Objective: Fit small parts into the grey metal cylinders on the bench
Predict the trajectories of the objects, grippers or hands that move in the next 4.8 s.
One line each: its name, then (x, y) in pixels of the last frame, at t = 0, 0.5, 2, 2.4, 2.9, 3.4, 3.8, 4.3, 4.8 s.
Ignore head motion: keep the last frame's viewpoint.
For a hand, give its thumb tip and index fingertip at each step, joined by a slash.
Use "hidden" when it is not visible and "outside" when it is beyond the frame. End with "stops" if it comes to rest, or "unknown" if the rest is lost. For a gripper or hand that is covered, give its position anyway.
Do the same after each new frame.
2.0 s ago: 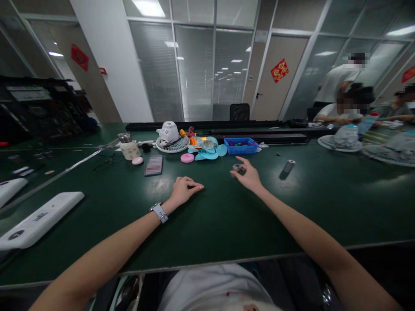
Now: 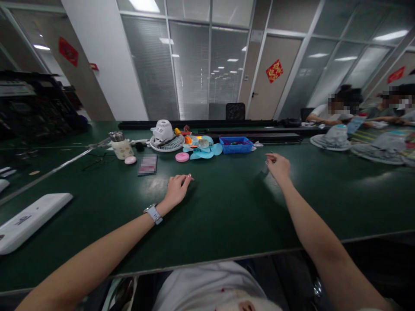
grey metal cylinder: (269, 165) (270, 164) (206, 186) (265, 164) (267, 167) stops
left hand: (191, 176)/(193, 181) (191, 177)/(193, 181) (195, 178)/(195, 179) (196, 183)/(196, 184) (182, 178)/(186, 180) (183, 179)/(186, 183) stops
right hand: (270, 160)/(266, 155) (263, 163)/(269, 158) (203, 188)/(203, 180) (257, 162)/(261, 159) (232, 170)/(234, 158) (204, 189)/(198, 188) (261, 158)/(258, 156) (270, 159)/(268, 156) (262, 165)/(269, 163)

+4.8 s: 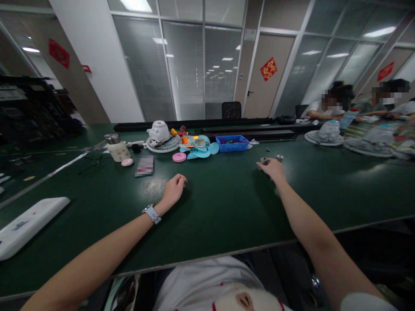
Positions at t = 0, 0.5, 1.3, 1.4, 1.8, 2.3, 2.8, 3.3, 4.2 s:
grey metal cylinder: (264, 163) (219, 172) (206, 183) (204, 183) (204, 183) (215, 177) (253, 164) stops
left hand: (183, 179)/(186, 182) (193, 179)/(194, 177) (203, 178)/(204, 175) (202, 178)/(203, 176) (202, 178)/(202, 176) (189, 177)/(189, 176) (184, 176)/(183, 174) (178, 172)/(177, 173) (180, 174)/(179, 175)
right hand: (258, 162)/(265, 160) (215, 176)/(217, 171) (198, 187)/(199, 180) (198, 188)/(198, 179) (198, 188)/(200, 177) (211, 180)/(213, 173) (249, 162)/(256, 159) (188, 188)/(190, 180) (253, 156)/(253, 157)

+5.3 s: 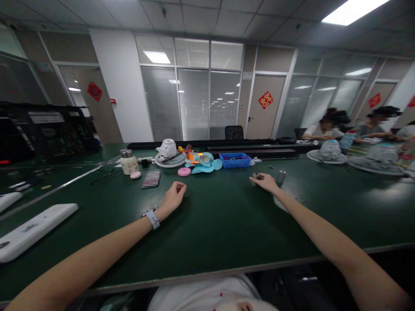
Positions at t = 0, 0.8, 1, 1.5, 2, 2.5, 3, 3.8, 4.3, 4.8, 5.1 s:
grey metal cylinder: (255, 179) (204, 194) (203, 194) (245, 176) (256, 178) (256, 178) (256, 178) (256, 178) (231, 183) (202, 193) (203, 193)
left hand: (185, 186)/(184, 187) (204, 189)/(204, 188) (201, 184)/(201, 184) (195, 196)/(196, 195) (189, 186)/(190, 188) (188, 185)/(187, 188) (189, 186)/(187, 189) (190, 187)/(188, 189) (195, 188)/(194, 186) (199, 189)/(202, 186) (203, 188)/(204, 187)
right hand: (252, 177)/(254, 177) (197, 200)/(200, 197) (197, 201)/(200, 197) (239, 176)/(241, 176) (245, 176)/(253, 167) (190, 197)/(191, 195) (254, 170)/(254, 171) (255, 175)/(257, 172) (230, 185)/(230, 181) (198, 199)/(198, 194) (198, 199)/(200, 197)

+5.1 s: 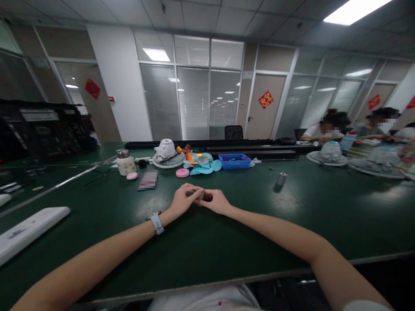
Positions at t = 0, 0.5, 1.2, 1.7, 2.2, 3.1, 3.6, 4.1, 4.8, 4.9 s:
grey metal cylinder: (202, 196) (200, 195) (208, 194) (257, 183) (257, 183) (257, 183) (257, 183) (257, 183) (225, 188) (214, 194)
left hand: (201, 190)/(203, 190) (191, 191)/(190, 190) (192, 196)/(192, 196) (193, 198)/(194, 197) (194, 199)/(195, 197) (183, 183)/(184, 188) (178, 187)/(178, 191) (181, 188)/(180, 193) (193, 193)/(194, 190) (197, 195)/(198, 190)
right hand: (196, 202)/(198, 199) (196, 203)/(197, 194) (207, 195)/(207, 190) (254, 182)/(256, 182) (252, 181)/(265, 170) (204, 194)/(204, 193) (258, 175)/(259, 175) (259, 176)/(260, 176) (223, 192)/(223, 185) (214, 197)/(212, 190)

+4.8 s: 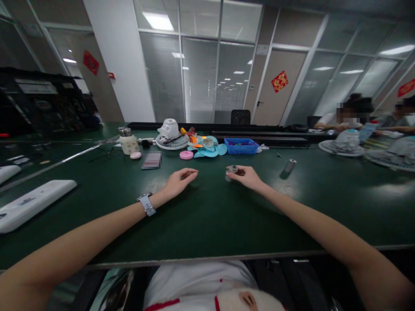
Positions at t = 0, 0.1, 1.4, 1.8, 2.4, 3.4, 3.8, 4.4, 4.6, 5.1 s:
grey metal cylinder: (231, 172) (219, 177) (269, 163) (270, 166) (270, 166) (270, 166) (270, 166) (266, 165) (229, 170) (209, 186)
left hand: (197, 174)/(198, 172) (201, 177)/(202, 172) (194, 177)/(194, 174) (190, 175)/(190, 174) (190, 177)/(190, 175) (191, 178)/(191, 176) (190, 178)/(191, 176) (192, 178)/(192, 175) (198, 180)/(199, 174) (207, 186)/(215, 179)
right hand: (229, 176)/(228, 170) (218, 180)/(217, 174) (263, 164)/(266, 164) (239, 166)/(246, 151) (198, 198)/(192, 188) (275, 158)/(274, 153) (274, 159)/(272, 156) (259, 166)/(265, 163) (227, 174)/(229, 166) (206, 192)/(204, 184)

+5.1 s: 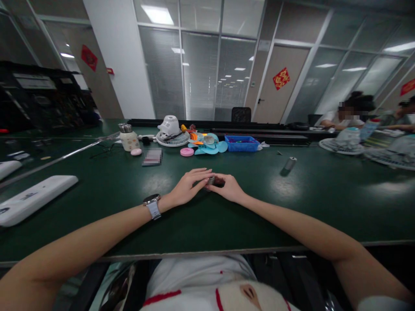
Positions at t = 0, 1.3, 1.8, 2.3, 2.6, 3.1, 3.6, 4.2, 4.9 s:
grey metal cylinder: (210, 181) (268, 161) (270, 163) (270, 163) (270, 163) (270, 163) (270, 163) (263, 163) (209, 186)
left hand: (207, 181)/(215, 174) (196, 173)/(196, 172) (191, 167)/(193, 172) (192, 168)/(192, 173) (189, 169)/(191, 172) (189, 171)/(193, 172) (189, 171)/(193, 173) (190, 172)/(194, 173) (208, 179)/(209, 180)
right hand: (207, 188)/(205, 180) (264, 162)/(269, 160) (222, 177)/(218, 165) (227, 175)/(216, 171) (271, 153)/(265, 148) (274, 155)/(269, 151) (269, 158)/(270, 153) (258, 163)/(259, 161) (204, 193)/(203, 184)

